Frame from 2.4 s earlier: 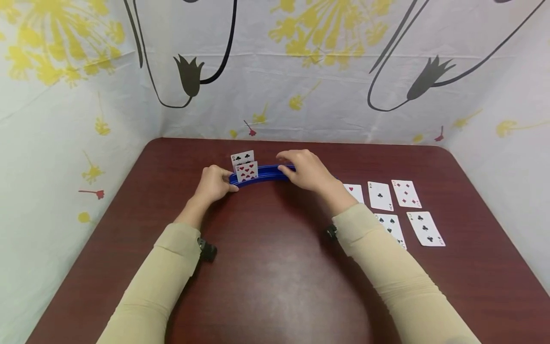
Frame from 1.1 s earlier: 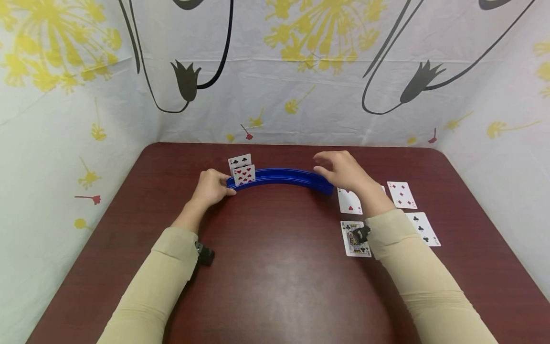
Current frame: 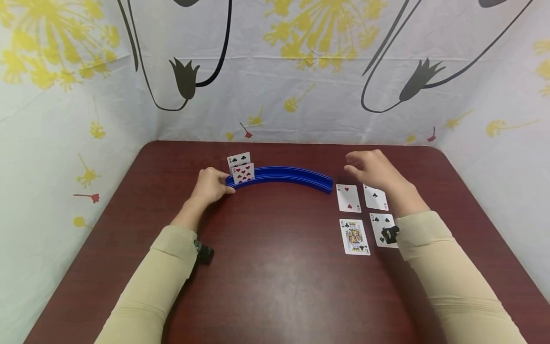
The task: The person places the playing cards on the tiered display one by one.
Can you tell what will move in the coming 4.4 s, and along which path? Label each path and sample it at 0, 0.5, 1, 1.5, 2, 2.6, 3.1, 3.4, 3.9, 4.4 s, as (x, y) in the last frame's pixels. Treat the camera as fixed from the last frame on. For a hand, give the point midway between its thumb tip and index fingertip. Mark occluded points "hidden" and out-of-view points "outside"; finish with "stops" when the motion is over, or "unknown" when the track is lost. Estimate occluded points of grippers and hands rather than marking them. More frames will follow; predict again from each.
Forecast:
five of diamonds playing card: (401, 194) (401, 194) (401, 194) (401, 194) (401, 193) (402, 192) (404, 188) (404, 185) (396, 171) (393, 167)
right hand: (351, 163) (366, 166) (377, 170) (392, 179) (403, 190) (404, 190) (412, 179) (414, 172) (409, 162) (406, 158)

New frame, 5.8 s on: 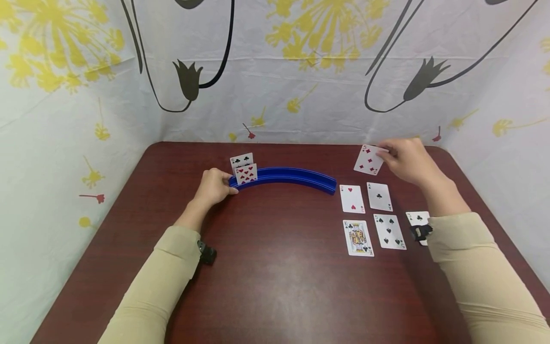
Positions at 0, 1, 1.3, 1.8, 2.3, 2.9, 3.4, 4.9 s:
five of diamonds playing card: (370, 160) (343, 157) (335, 157) (324, 158) (314, 157) (299, 157) (288, 158) (273, 160)
right hand: (382, 151) (353, 148) (346, 148) (334, 149) (323, 149) (307, 149) (296, 149) (291, 154)

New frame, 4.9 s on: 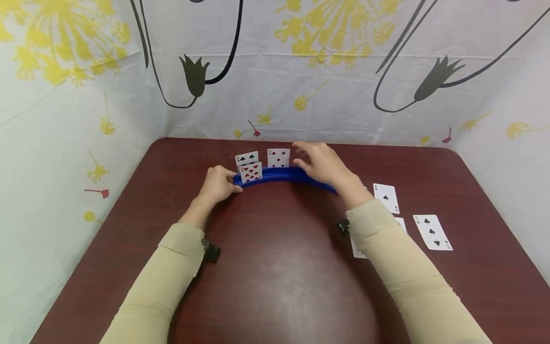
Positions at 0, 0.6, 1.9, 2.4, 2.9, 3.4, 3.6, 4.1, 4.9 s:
right hand: (298, 154) (320, 158) (351, 163) (363, 166) (376, 170) (390, 177) (394, 180) (404, 188) (418, 200)

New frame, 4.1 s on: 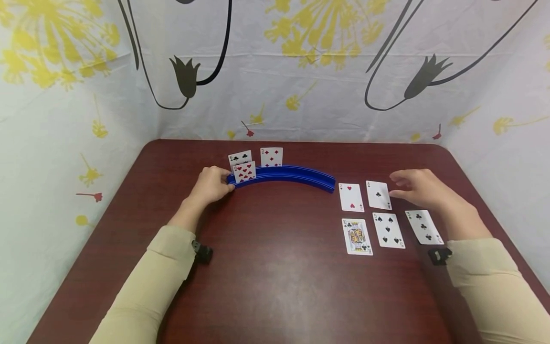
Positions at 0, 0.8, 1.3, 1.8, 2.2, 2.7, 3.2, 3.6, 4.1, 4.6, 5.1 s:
three of clubs playing card: (424, 226) (424, 226) (424, 226) (424, 226) (425, 228) (424, 218) (418, 200) (407, 189) (394, 177) (381, 172) (365, 169)
right hand: (395, 185) (409, 197) (417, 208) (423, 222) (423, 222) (426, 212) (425, 193) (419, 182) (403, 170) (390, 164) (373, 161)

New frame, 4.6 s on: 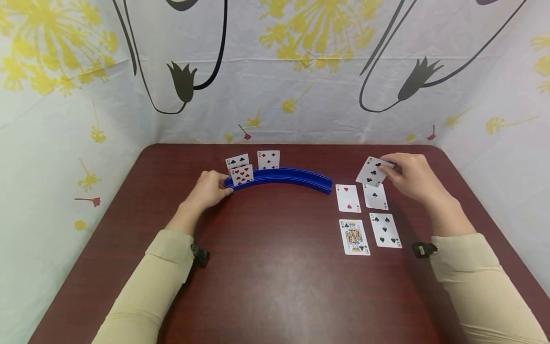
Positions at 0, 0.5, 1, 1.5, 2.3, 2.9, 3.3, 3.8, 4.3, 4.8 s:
three of clubs playing card: (373, 172) (358, 169) (342, 167) (326, 164) (301, 168) (287, 169) (280, 171) (274, 171) (270, 171) (269, 170)
right hand: (384, 165) (368, 162) (352, 159) (335, 157) (308, 160) (295, 163) (288, 164) (281, 166) (277, 166) (282, 164)

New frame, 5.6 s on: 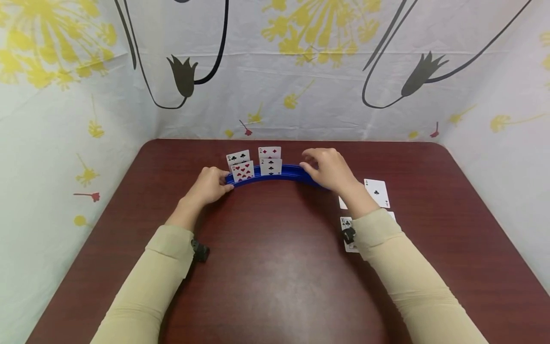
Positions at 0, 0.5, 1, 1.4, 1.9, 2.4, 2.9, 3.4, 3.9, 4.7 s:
right hand: (306, 161) (317, 160) (328, 162) (333, 164) (340, 166) (348, 167) (360, 169) (368, 176) (374, 190) (378, 191)

